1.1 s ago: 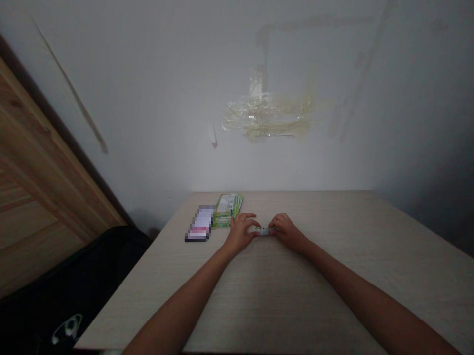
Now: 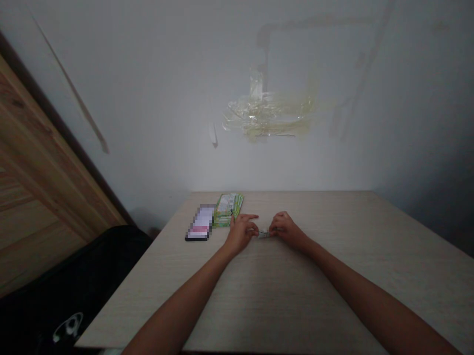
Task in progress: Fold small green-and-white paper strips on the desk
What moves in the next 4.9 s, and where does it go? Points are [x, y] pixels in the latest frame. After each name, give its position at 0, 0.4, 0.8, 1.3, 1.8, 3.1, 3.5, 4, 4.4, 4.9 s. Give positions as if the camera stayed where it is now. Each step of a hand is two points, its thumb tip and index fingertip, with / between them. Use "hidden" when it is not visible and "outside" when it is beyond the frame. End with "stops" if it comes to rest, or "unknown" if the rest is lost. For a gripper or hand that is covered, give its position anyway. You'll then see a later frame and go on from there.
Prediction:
small folded green-and-white paper: [264, 234] [263, 234] [263, 233] [266, 234] [271, 218] [294, 211] stops
left hand: [256, 233]/[259, 233] [255, 231]/[259, 232] [259, 233]/[260, 233] [257, 231]/[260, 234] [259, 230]/[261, 220] [259, 234]/[263, 232] [248, 225]/[252, 220] [245, 224]/[243, 217] [241, 219]/[240, 214] [242, 219]/[241, 220]
right hand: [269, 233]/[270, 234] [269, 233]/[269, 233] [269, 234]/[267, 231] [270, 233]/[271, 234] [277, 223]/[276, 221] [297, 215]/[295, 215] [288, 217]/[283, 216] [276, 226]/[270, 223] stops

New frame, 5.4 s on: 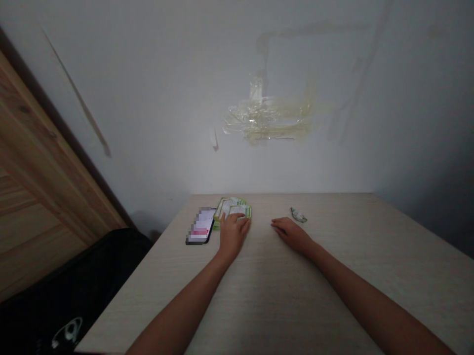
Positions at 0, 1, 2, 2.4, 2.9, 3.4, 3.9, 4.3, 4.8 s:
green-and-white printed paper sheet: [239, 214] [262, 226] [261, 224] [265, 227] stops
left hand: [248, 222]/[250, 221] [262, 243]/[266, 236] [260, 235]/[262, 234] [260, 230]/[261, 221] [259, 231]/[261, 227] [260, 235]/[262, 234] [263, 238]/[267, 237] [261, 236]/[263, 234] [259, 236]/[261, 236]

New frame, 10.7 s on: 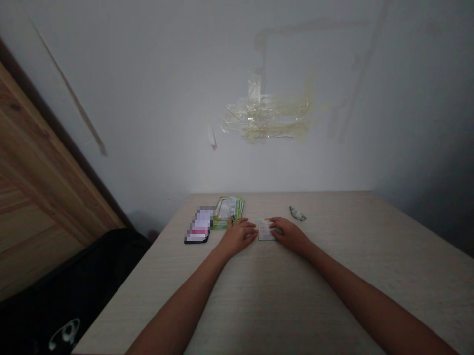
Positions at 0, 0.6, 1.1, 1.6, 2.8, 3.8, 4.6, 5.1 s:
left hand: [257, 236]/[260, 234] [257, 236]/[259, 235] [258, 235]/[260, 233] [262, 238]/[262, 230] [265, 234]/[268, 227] [265, 234]/[268, 228] [270, 236]/[267, 228] [270, 236]/[268, 228]
right hand: [273, 232]/[269, 229] [273, 232]/[269, 229] [273, 233]/[270, 228] [273, 231]/[271, 230] [278, 235]/[272, 232] [279, 243]/[281, 246] [281, 233]/[279, 230] [279, 228]/[279, 225]

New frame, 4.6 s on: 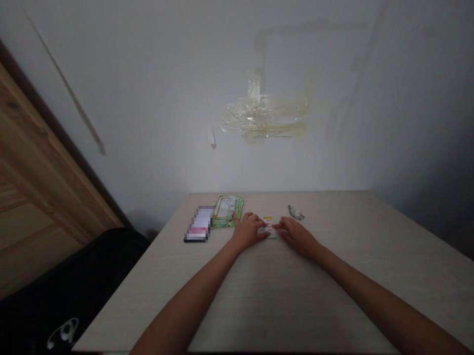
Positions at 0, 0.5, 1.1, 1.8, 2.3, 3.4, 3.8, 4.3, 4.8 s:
right hand: [280, 231]/[278, 229] [278, 226]/[278, 223] [277, 223]/[275, 219] [276, 230]/[273, 231] [275, 226]/[273, 226] [275, 222]/[271, 216] [275, 229]/[275, 230] [273, 226]/[272, 227] [274, 231]/[273, 232]

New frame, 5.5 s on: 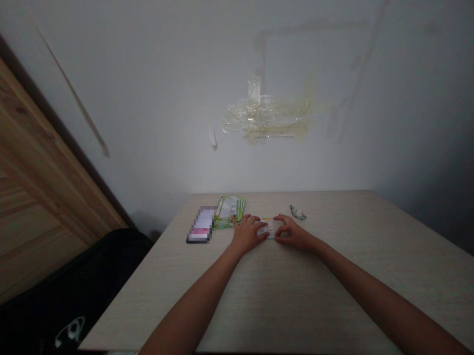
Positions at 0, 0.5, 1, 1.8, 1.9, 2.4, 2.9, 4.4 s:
right hand: [278, 240]/[277, 239] [277, 235]/[276, 235] [276, 228]/[274, 228] [275, 224]/[273, 224] [275, 223]/[272, 222] [275, 222]/[270, 218] [276, 224]/[271, 223] [275, 226]/[273, 225]

